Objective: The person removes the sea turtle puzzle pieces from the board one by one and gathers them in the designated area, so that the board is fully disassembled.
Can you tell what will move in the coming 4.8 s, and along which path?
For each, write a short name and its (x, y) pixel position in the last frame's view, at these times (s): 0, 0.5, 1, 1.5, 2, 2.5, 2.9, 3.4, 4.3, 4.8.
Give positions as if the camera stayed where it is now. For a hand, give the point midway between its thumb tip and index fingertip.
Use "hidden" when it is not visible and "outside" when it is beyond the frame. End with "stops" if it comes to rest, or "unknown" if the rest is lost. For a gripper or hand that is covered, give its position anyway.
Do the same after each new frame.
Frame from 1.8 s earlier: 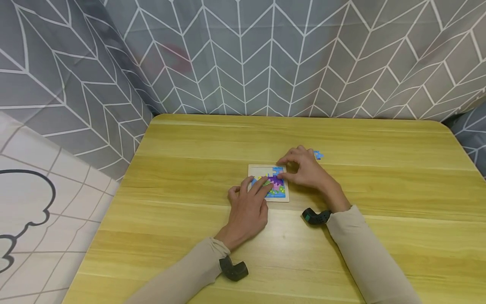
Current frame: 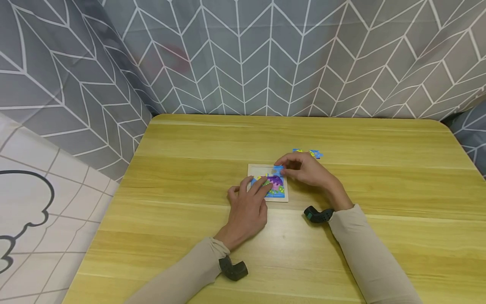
light blue puzzle piece: (278, 170) (278, 168) (291, 160) (312, 153) (326, 153) (331, 154) stops
right hand: (277, 170) (278, 166) (291, 156) (313, 149) (327, 149) (332, 150) stops

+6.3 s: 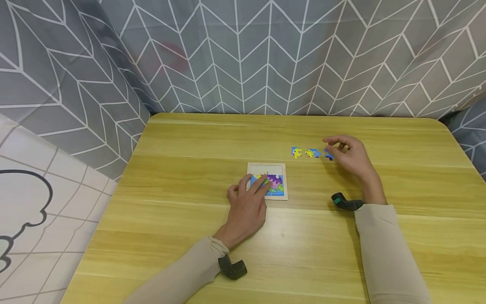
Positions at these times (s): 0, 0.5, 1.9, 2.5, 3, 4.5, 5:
left hand: (265, 190) (273, 197) (278, 200) (272, 202) (271, 201) (266, 199) (266, 197)
right hand: (324, 144) (303, 150) (261, 175) stops

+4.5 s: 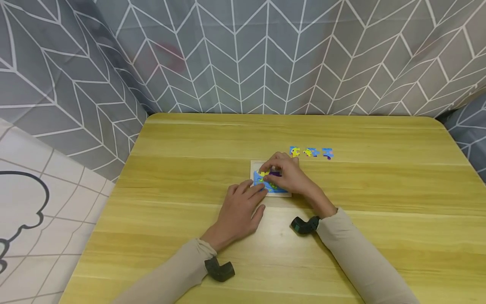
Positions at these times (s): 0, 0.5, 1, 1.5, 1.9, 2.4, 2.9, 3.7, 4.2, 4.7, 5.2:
blue and yellow puzzle piece: (260, 177) (259, 176) (259, 177) (259, 178) (259, 176) (260, 171) (262, 171) (281, 162) (295, 157) (299, 160) (296, 165)
right hand: (260, 176) (261, 175) (261, 176) (261, 177) (260, 175) (262, 170) (264, 168) (282, 158) (297, 155) (300, 158) (296, 163)

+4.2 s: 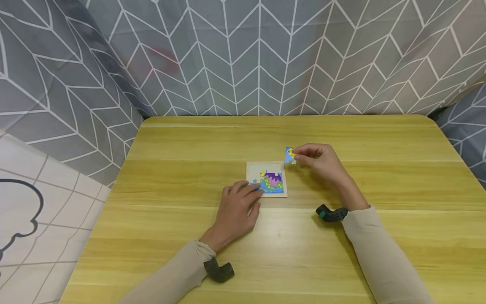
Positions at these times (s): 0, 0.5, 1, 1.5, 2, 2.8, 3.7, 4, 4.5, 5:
right hand: (292, 156) (295, 158) (292, 163) (291, 163) (292, 163) (292, 160) (268, 171) (264, 173) stops

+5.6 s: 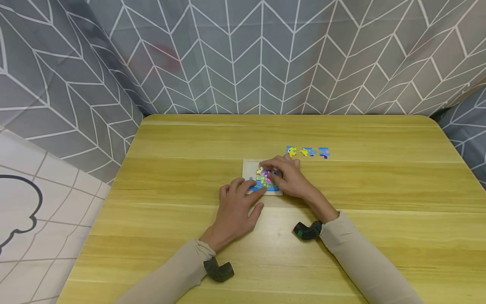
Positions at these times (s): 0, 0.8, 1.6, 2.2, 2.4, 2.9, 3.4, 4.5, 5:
yellow, purple and green puzzle piece: (263, 173) (262, 173) (263, 173) (264, 172) (264, 172) (266, 170) (284, 162) (309, 164) (309, 165)
right hand: (262, 171) (262, 170) (262, 170) (263, 169) (263, 169) (265, 166) (284, 156) (309, 159) (309, 159)

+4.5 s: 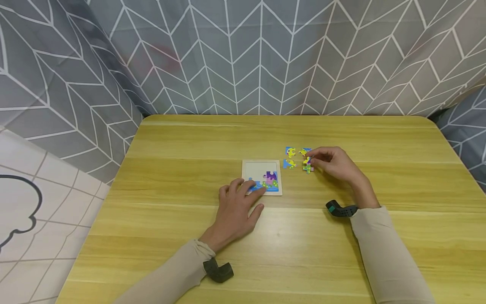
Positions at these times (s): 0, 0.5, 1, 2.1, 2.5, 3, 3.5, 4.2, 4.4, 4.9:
right hand: (308, 160) (308, 160) (308, 161) (287, 164) (273, 173) (269, 177) stops

